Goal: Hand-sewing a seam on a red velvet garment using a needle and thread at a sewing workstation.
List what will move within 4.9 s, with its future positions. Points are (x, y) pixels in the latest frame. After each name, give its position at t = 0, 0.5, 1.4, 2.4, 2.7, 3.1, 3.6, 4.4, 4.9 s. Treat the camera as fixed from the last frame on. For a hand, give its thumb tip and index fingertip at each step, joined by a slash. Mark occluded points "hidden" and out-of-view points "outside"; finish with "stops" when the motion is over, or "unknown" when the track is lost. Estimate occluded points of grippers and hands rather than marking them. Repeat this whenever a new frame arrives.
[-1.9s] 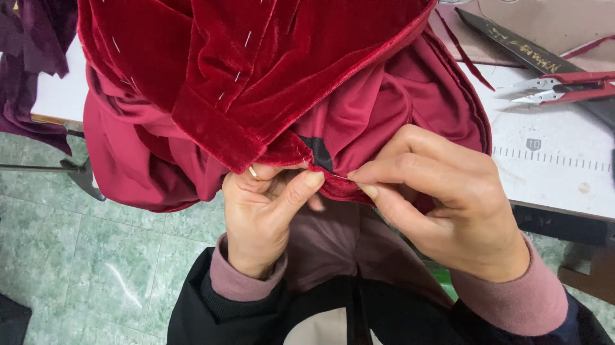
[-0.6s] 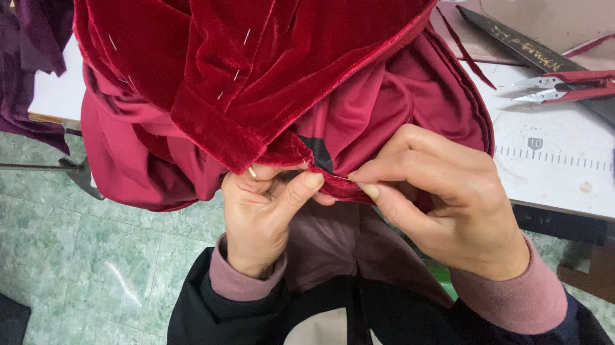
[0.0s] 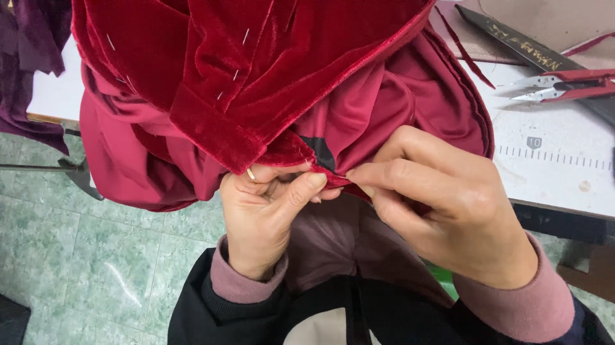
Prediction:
right hand: (366, 171)/(353, 175) (363, 172)/(353, 182) (367, 183)/(366, 193) (367, 182)/(364, 194) (358, 182)/(362, 187) (352, 181)/(359, 186) (354, 183)/(360, 187) (354, 181)/(360, 183) (357, 185)/(366, 186)

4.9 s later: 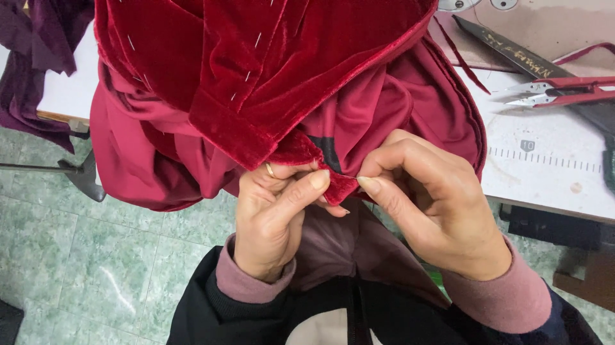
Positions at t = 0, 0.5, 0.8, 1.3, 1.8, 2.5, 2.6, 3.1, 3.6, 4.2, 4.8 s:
red velvet garment: (289, 100) (288, 100) (288, 99) (270, 95) (257, 93) (259, 93) (259, 94) (262, 91) (265, 93) stops
sewing needle with thread: (345, 176) (340, 175) (347, 175) (317, 167) (399, 107) (391, 162) (390, 167) (330, 166) stops
left hand: (321, 178)/(324, 164) (320, 181)/(323, 167) (313, 179)/(315, 164) (325, 179)/(321, 166) (316, 159)/(317, 155) (315, 160)/(314, 149) (315, 163)/(315, 157) (317, 166)/(317, 158) stops
right hand: (360, 180)/(368, 182) (354, 180)/(362, 179) (366, 176)/(375, 186) (333, 173)/(326, 169) (399, 113)/(401, 117) (513, 103)/(519, 113) (402, 164)/(402, 160) (343, 177)/(347, 182) (345, 176)/(350, 186) (349, 174)/(351, 184) (350, 175)/(352, 184)

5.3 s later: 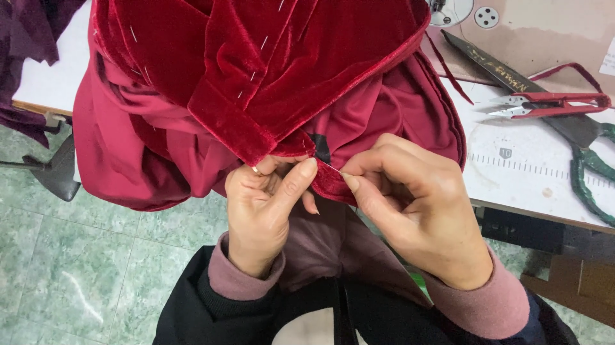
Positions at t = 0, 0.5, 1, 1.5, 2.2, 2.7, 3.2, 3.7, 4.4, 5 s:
sewing needle with thread: (332, 168) (331, 168) (332, 169) (330, 168) (320, 163) (337, 158) (354, 153) (371, 147) (334, 153) (329, 150)
left hand: (311, 167)/(315, 162) (312, 166)/(318, 159) (312, 169)/(322, 159) (316, 170)/(324, 162) (316, 172)/(317, 163) (312, 165)/(314, 159) (306, 160)/(310, 153) (290, 149)/(300, 149) (316, 164)/(304, 145) (308, 155)/(309, 145)
right hand: (345, 174)/(350, 187) (347, 176)/(349, 183) (346, 176)/(349, 183) (341, 173)/(349, 180) (328, 169)/(331, 168) (411, 131)/(406, 127) (508, 116)/(506, 126) (376, 160)/(376, 156) (347, 162)/(347, 167) (340, 162)/(340, 167)

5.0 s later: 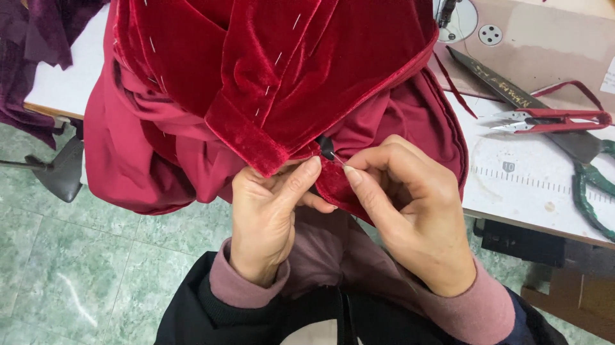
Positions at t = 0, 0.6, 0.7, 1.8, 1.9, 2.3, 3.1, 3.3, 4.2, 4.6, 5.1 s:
sewing needle with thread: (337, 159) (333, 164) (334, 165) (332, 165) (332, 165) (335, 167) (335, 171) (338, 173) (340, 177) (337, 173) (322, 170)
left hand: (316, 163)/(317, 154) (318, 164)/(317, 153) (318, 164)/(318, 151) (315, 168)/(319, 161) (315, 168)/(321, 160) (318, 170)/(324, 164) (323, 177)/(328, 169) (322, 177)/(328, 170) (325, 180)/(329, 176) (329, 180)/(335, 173) (332, 177)/(341, 177)
right hand: (348, 172)/(348, 176) (347, 174)/(348, 179) (348, 173)/(346, 179) (345, 173)/(348, 178) (346, 172)/(349, 179) (350, 172)/(350, 180) (348, 175)/(350, 179) (350, 177)/(352, 180) (356, 179)/(352, 181) (349, 175)/(354, 183) (352, 174)/(359, 182)

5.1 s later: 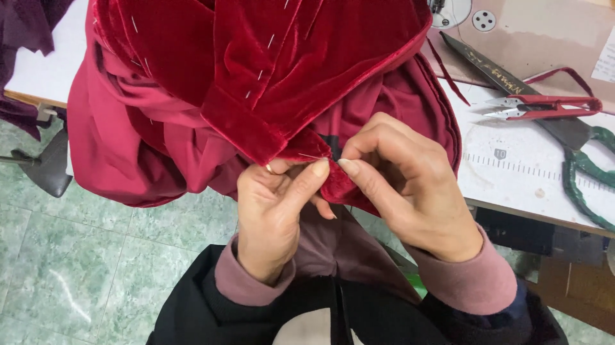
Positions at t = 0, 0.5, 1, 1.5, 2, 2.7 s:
red velvet garment: (270, 89) (269, 85) (272, 88) (264, 104) (257, 93) (275, 104)
sewing needle with thread: (313, 156) (321, 145) (326, 150) hidden hidden (411, 142)
left hand: (324, 164)/(332, 165) (327, 169)/(323, 158) (326, 160)/(323, 157) (314, 159)/(309, 151) (319, 162)/(324, 186) (343, 183)/(334, 182)
right hand: (343, 160)/(351, 168) (333, 156)/(327, 149) (343, 155)/(342, 157) (517, 136)/(523, 74) (524, 100)/(477, 171) (433, 158)/(416, 146)

